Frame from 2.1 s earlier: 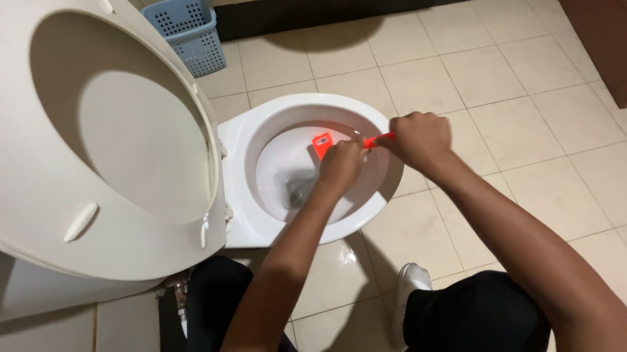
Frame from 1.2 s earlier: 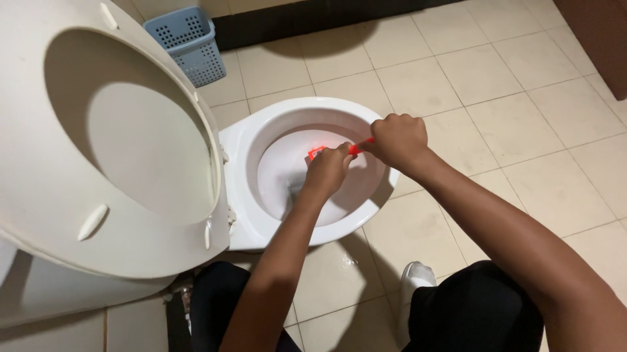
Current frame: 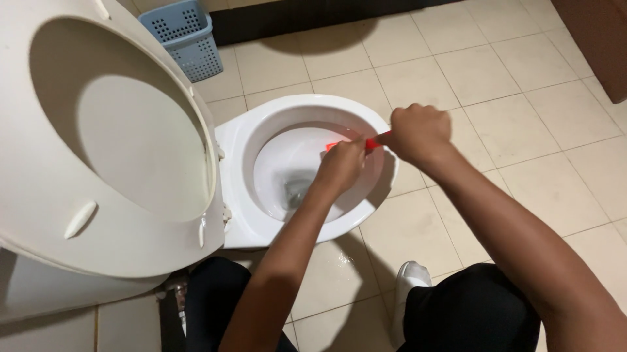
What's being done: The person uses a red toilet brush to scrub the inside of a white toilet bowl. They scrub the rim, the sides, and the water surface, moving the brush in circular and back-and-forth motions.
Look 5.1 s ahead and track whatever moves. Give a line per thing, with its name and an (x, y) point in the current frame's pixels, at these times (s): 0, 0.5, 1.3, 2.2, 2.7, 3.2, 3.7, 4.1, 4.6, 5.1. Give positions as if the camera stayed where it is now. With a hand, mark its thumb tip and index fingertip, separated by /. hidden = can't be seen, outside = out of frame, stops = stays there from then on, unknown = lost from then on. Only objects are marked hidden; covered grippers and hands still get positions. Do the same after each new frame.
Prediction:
red toilet brush: (370, 145) (370, 143) (374, 138) (378, 137) (368, 142) (355, 140) (377, 133) (347, 146) (360, 135) (363, 138)
left hand: (365, 149)/(366, 146) (367, 148)/(367, 145) (371, 145)/(370, 144) (376, 143)/(371, 143) (365, 147)/(364, 141) (354, 147)/(349, 145) (372, 139)/(365, 140) (340, 153)/(337, 152) (348, 144)/(349, 140) (357, 146)/(353, 145)
right hand: (370, 150)/(405, 140) (372, 147)/(405, 134) (376, 144)/(412, 135) (381, 143)/(417, 134) (371, 150)/(404, 136) (360, 147)/(386, 134) (384, 137)/(406, 129) (351, 150)/(375, 139) (367, 138)/(389, 130) (372, 140)/(393, 132)

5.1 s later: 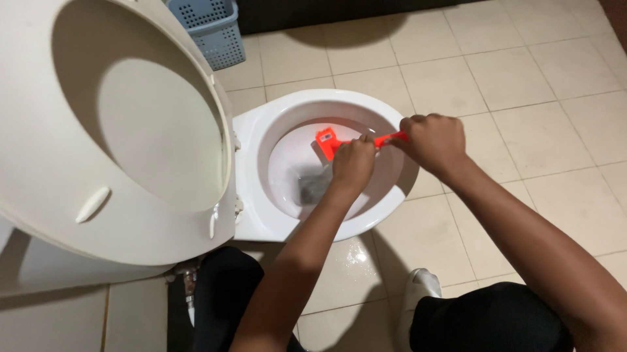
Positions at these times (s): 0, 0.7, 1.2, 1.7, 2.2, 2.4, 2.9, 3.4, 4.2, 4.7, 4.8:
red toilet brush: (379, 141) (367, 149) (363, 150) (361, 154) (392, 146) (405, 135) (370, 141) (415, 146) (384, 137) (408, 138) (398, 136)
left hand: (372, 148)/(368, 147) (354, 157)/(354, 154) (351, 157)/(351, 156) (346, 162)/(347, 161) (384, 151)/(381, 149) (392, 140)/(389, 137) (360, 147)/(357, 145) (401, 151)/(398, 148) (370, 143)/(370, 139) (390, 144)/(391, 139) (378, 143)/(381, 139)
right hand: (388, 144)/(411, 138) (377, 153)/(397, 146) (370, 154)/(395, 149) (364, 161)/(381, 149) (407, 153)/(421, 142) (419, 144)/(437, 138) (381, 148)/(401, 137) (430, 154)/(453, 152) (393, 146)/(418, 138) (418, 145)/(442, 142) (410, 145)/(428, 139)

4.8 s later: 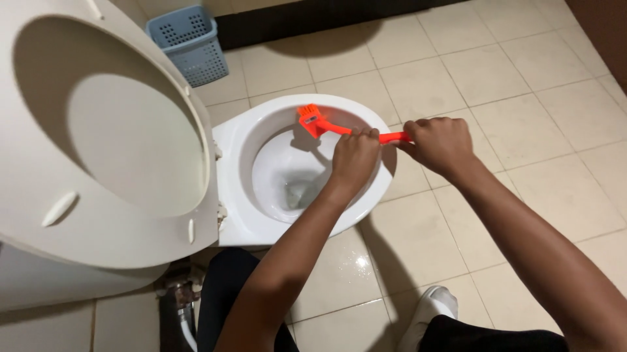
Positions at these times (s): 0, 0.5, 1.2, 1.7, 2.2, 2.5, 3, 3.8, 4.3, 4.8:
red toilet brush: (384, 138) (352, 146) (366, 140) (362, 142) (365, 133) (346, 140) (354, 138) (386, 147) (386, 148) (352, 144)
left hand: (366, 145)/(368, 142) (345, 152)/(340, 151) (354, 148)/(355, 145) (354, 148)/(351, 145) (355, 140)/(352, 136) (341, 147)/(335, 145) (343, 145)/(342, 140) (376, 155)/(373, 146) (381, 154)/(376, 143) (340, 151)/(339, 143)
right hand: (396, 146)/(413, 140) (360, 152)/(382, 143) (372, 149)/(396, 139) (370, 150)/(394, 140) (375, 142)/(396, 135) (358, 148)/(375, 137) (363, 147)/(385, 140) (399, 157)/(420, 156) (397, 157)/(423, 156) (360, 151)/(383, 146)

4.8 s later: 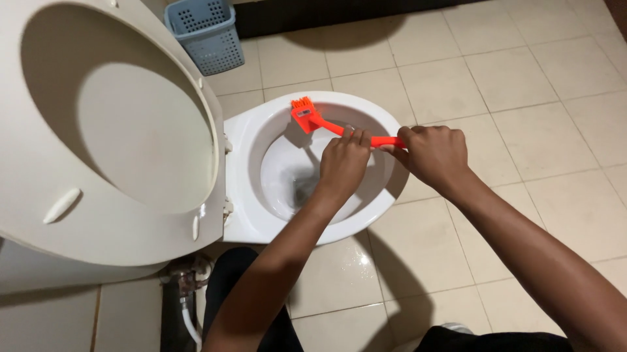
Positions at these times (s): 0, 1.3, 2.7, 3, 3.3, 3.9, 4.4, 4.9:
red toilet brush: (375, 142) (289, 161) (258, 187) (256, 193) (258, 173) (274, 183) (257, 182) (260, 142)
left hand: (362, 148)/(362, 139) (320, 175)/(314, 154) (294, 206)/(272, 175) (297, 206)/(272, 180) (297, 208)/(269, 183) (299, 205)/(264, 180) (299, 191)/(266, 167) (289, 148)/(270, 125)
right hand: (383, 150)/(407, 147) (340, 170)/(353, 167) (318, 189)/(292, 173) (315, 195)/(289, 183) (312, 174)/(291, 161) (313, 189)/(286, 181) (311, 183)/(283, 172) (310, 150)/(289, 135)

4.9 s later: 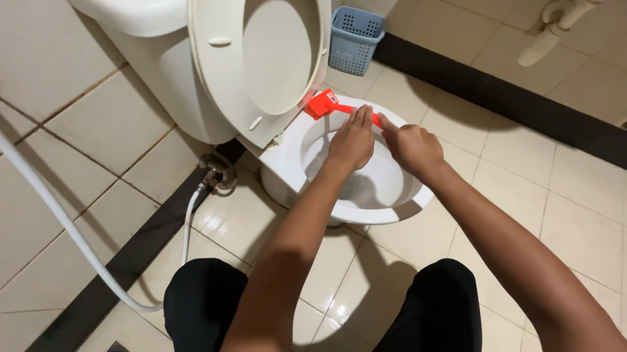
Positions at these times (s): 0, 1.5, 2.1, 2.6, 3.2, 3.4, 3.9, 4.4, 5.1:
red toilet brush: (355, 111) (336, 134) (355, 115) (358, 116) (364, 115) (358, 121) (353, 122) (354, 124) (363, 125)
left hand: (371, 131)/(369, 107) (367, 152)/(356, 131) (382, 130)/(374, 112) (383, 131)/(376, 116) (387, 130)/(382, 115) (384, 136)/(376, 122) (377, 139)/(371, 122) (379, 140)/(373, 126) (387, 143)/(382, 129)
right hand: (387, 137)/(379, 118) (379, 160)/(366, 140) (393, 142)/(386, 122) (394, 143)/(388, 125) (398, 145)/(393, 125) (390, 147)/(387, 137) (389, 154)/(382, 134) (383, 153)/(381, 136) (393, 155)/(391, 139)

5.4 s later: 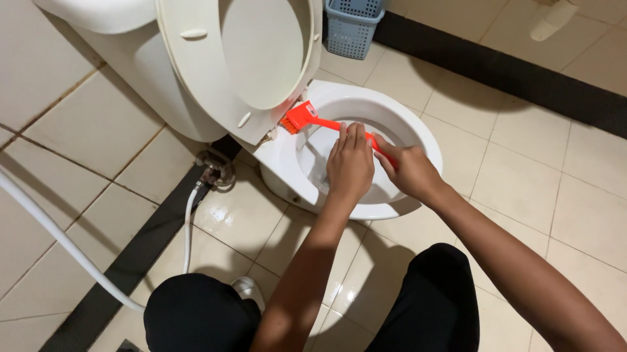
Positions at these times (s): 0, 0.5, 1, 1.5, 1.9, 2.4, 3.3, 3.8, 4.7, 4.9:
red toilet brush: (341, 127) (340, 127) (328, 140) (330, 128) (330, 132) (328, 131) (333, 126) (333, 125) (334, 120) (329, 132)
left hand: (369, 145)/(360, 126) (366, 144)/(358, 125) (351, 153)/(343, 134) (350, 144)/(346, 121) (356, 148)/(350, 124) (353, 145)/(346, 121) (359, 140)/(351, 115) (362, 142)/(354, 115) (361, 138)/(353, 110) (356, 147)/(347, 122)
right hand: (377, 156)/(373, 137) (377, 152)/(373, 133) (366, 162)/(356, 140) (371, 148)/(357, 128) (372, 154)/(359, 133) (372, 149)/(358, 128) (379, 141)/(365, 122) (377, 144)/(363, 124) (374, 139)/(364, 121) (373, 150)/(360, 130)

